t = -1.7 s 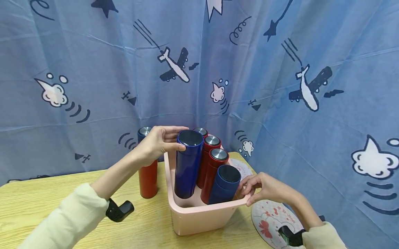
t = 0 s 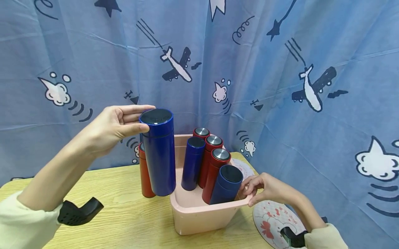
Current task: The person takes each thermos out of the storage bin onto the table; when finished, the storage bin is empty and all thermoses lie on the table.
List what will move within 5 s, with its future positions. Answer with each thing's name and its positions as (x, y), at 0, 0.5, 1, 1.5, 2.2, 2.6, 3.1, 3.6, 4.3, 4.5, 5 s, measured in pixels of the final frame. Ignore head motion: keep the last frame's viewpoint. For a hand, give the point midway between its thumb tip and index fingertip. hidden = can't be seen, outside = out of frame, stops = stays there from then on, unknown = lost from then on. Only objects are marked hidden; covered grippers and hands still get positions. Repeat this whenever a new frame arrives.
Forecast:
glossy blue thermos: (160, 153) (148, 155) (147, 167) (145, 178) (144, 191) (145, 193) (146, 190) (150, 188) stops
left hand: (160, 117) (146, 121) (145, 136) (148, 150) (149, 165) (148, 168) (152, 166) (155, 165) stops

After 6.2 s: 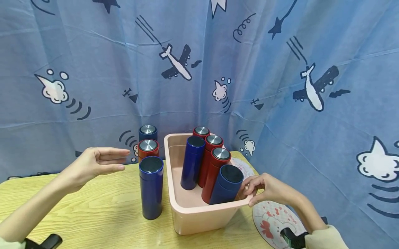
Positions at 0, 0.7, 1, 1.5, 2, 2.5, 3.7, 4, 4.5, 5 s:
glossy blue thermos: (192, 163) (192, 163) (192, 163) (192, 163) (192, 163) (192, 164) (190, 166) (190, 168) (193, 180) (197, 185)
left hand: (133, 159) (171, 152) (204, 150) (207, 138) (196, 147) (197, 148) (200, 146) (200, 148) (203, 160) (205, 171)

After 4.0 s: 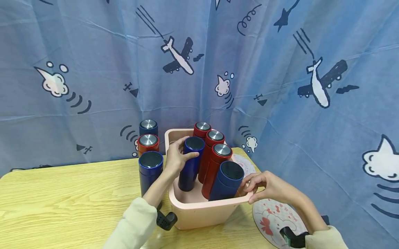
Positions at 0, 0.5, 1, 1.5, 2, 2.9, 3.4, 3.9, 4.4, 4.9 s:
glossy blue thermos: (191, 165) (193, 177) (197, 183) (200, 185) (198, 183) (198, 183) (198, 183) (199, 184) (198, 180) (195, 174)
left hand: (201, 145) (204, 157) (206, 168) (209, 172) (206, 168) (206, 168) (207, 168) (208, 169) (208, 163) (205, 150)

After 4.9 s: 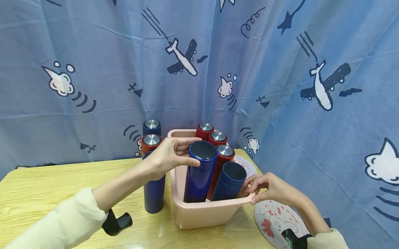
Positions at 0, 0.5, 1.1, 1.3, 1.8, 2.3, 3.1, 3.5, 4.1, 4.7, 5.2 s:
glossy blue thermos: (200, 174) (196, 166) (190, 154) (183, 156) (164, 169) (147, 181) (140, 198) (141, 205) (142, 207) (148, 208) (154, 208)
left hand: (208, 151) (203, 136) (192, 113) (185, 113) (166, 129) (148, 143) (143, 171) (144, 180) (147, 183) (154, 181) (161, 183)

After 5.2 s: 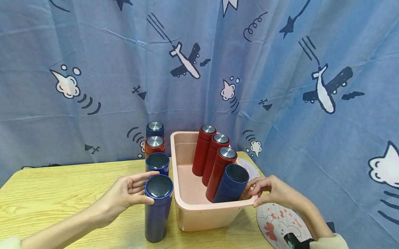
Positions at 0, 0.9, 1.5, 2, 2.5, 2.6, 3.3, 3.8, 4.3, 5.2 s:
left hand: (164, 184) (166, 184) (166, 184) (163, 185) (161, 186) (158, 186) (144, 179) (200, 203) (233, 187) (243, 173)

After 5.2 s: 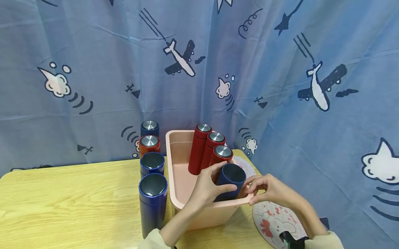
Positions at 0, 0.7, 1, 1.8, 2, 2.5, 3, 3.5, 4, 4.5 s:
matte navy thermos: (230, 183) (230, 183) (229, 182) (227, 184) (225, 183) (225, 182) (217, 182) (213, 182) (209, 172) (204, 163)
left hand: (238, 171) (239, 172) (237, 173) (236, 174) (234, 173) (234, 171) (227, 172) (224, 171) (219, 148) (213, 134)

